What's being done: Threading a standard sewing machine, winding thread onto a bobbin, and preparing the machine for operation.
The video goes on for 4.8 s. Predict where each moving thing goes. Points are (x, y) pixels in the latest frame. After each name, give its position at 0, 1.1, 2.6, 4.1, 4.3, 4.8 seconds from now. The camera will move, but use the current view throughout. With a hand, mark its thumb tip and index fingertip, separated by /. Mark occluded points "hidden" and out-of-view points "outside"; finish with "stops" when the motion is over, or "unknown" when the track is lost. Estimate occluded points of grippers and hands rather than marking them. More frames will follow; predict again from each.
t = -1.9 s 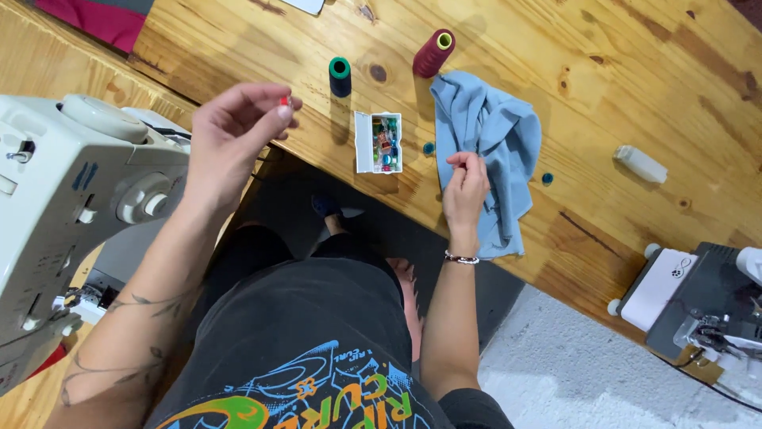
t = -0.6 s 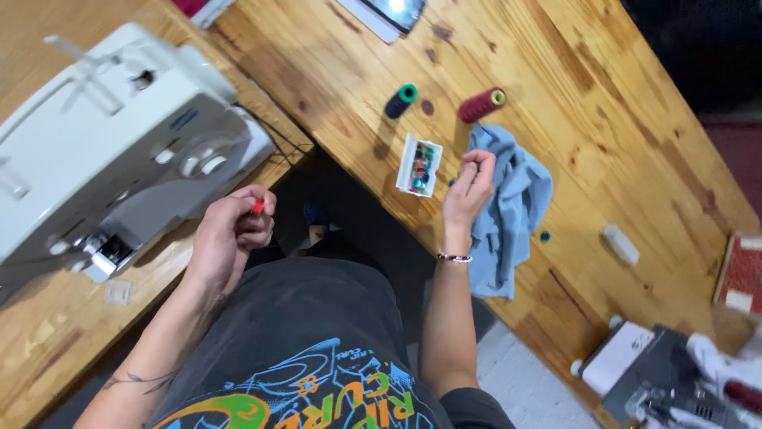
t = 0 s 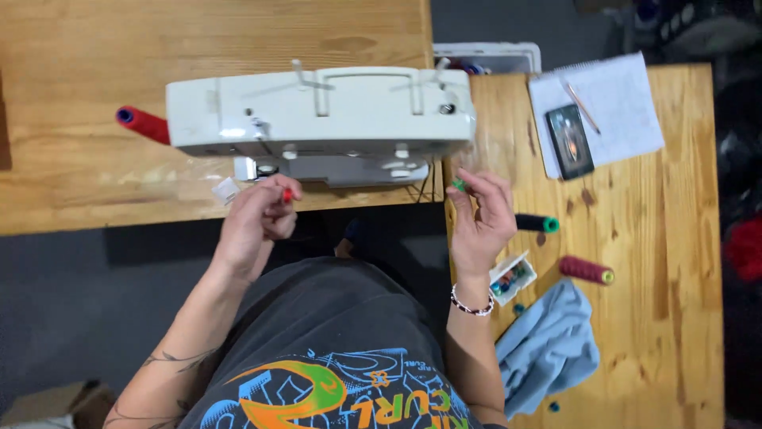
red bobbin: (287, 195) (178, 139) (188, 157) stops
green bobbin: (458, 184) (369, 119) (433, 102) (451, 101) (452, 99) (443, 109)
bright red thread cone: (145, 124) (145, 124) (145, 124) (94, 106) (120, 117) (138, 164)
left hand: (280, 193)/(298, 197) (143, 134)/(166, 126) (168, 129)/(110, 118) (83, 81)/(96, 80) (124, 103)/(143, 108) (162, 108)/(175, 108)
right hand: (452, 183)/(465, 171) (363, 123)/(375, 109) (435, 107)/(438, 93) (439, 88)/(467, 73) (435, 89)/(459, 71) (439, 111)/(454, 87)

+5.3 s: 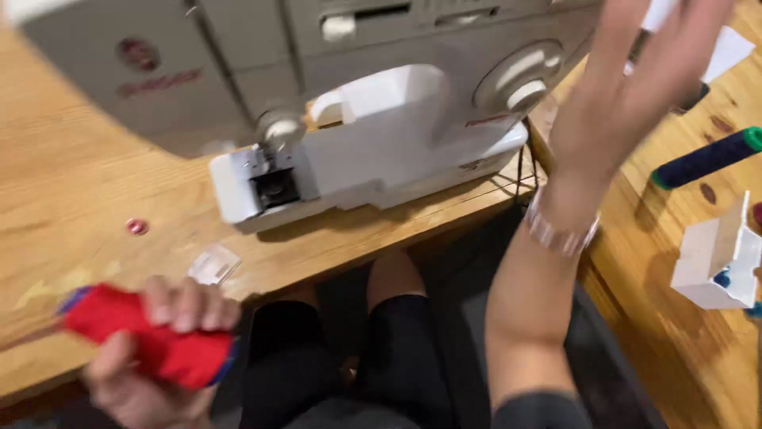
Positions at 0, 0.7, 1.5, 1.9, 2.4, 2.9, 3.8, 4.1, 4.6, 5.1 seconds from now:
bright red thread cone: (149, 336) (268, 400) (356, 336) (335, 372) (352, 340) (409, 290) (244, 379) (239, 382) (373, 344) (420, 301)
chair with pink cushion: hidden hidden hidden (400, 390) (425, 367) (416, 345) (373, 328) stops
black sewing machine cable: (524, 179) (524, 179) (524, 179) (524, 179) (524, 179) (524, 179) (532, 229) (523, 241) (517, 189) (517, 189)
left hand: (120, 345)/(151, 328) (269, 390)/(286, 370) (379, 336)/(371, 334) (361, 368)/(346, 376) (369, 324)/(362, 327) (425, 287)/(407, 289) (263, 366)/(264, 363) (258, 367)/(260, 365) (340, 308)/(388, 318) (418, 339)/(420, 260)

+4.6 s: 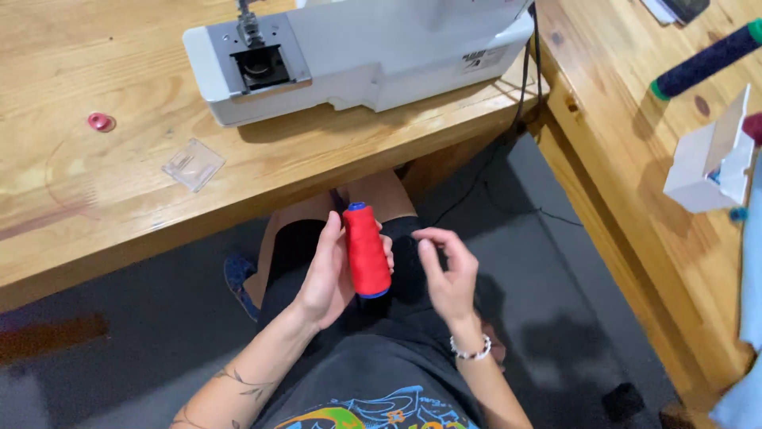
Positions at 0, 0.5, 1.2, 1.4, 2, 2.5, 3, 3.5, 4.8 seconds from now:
bright red thread cone: (367, 251) (415, 200) (366, 141) (333, 109) (325, 109) stops
left hand: (332, 214)/(381, 229) (419, 213)/(415, 161) (368, 164)/(360, 90) (356, 133)/(317, 78) (215, 48)/outside unknown
right hand: (427, 240)/(420, 233) (419, 214)/(426, 192) (483, 71)/(469, 94) outside unknown

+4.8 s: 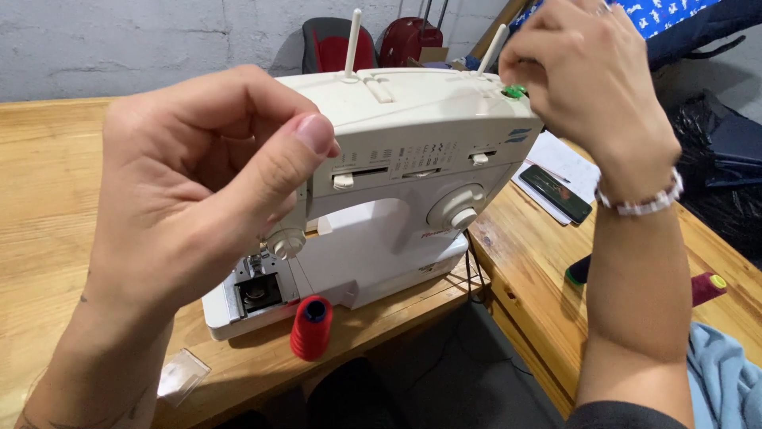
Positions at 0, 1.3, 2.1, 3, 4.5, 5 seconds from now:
left hand: (329, 128)/(325, 161) (331, 155)/(330, 185) (336, 151)/(335, 180) (334, 147)/(333, 177) (327, 141)/(326, 175) (320, 134)/(319, 169)
right hand: (515, 66)/(513, 78) (522, 137)/(507, 140) (579, 138)/(560, 140) (576, 142)/(555, 144) (576, 151)/(556, 154) (571, 157)/(552, 158)

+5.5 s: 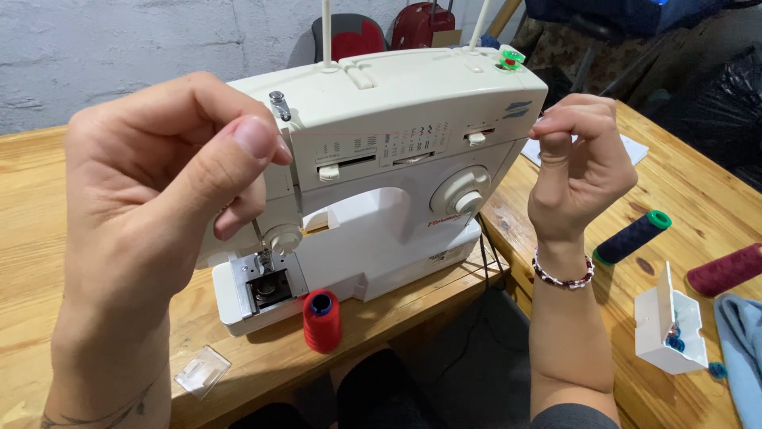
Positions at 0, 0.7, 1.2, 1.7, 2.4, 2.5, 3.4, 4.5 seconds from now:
left hand: (263, 122)/(271, 155) (276, 116)/(291, 146) (290, 118)/(312, 155) (279, 114)/(299, 154) (266, 108)/(291, 145) stops

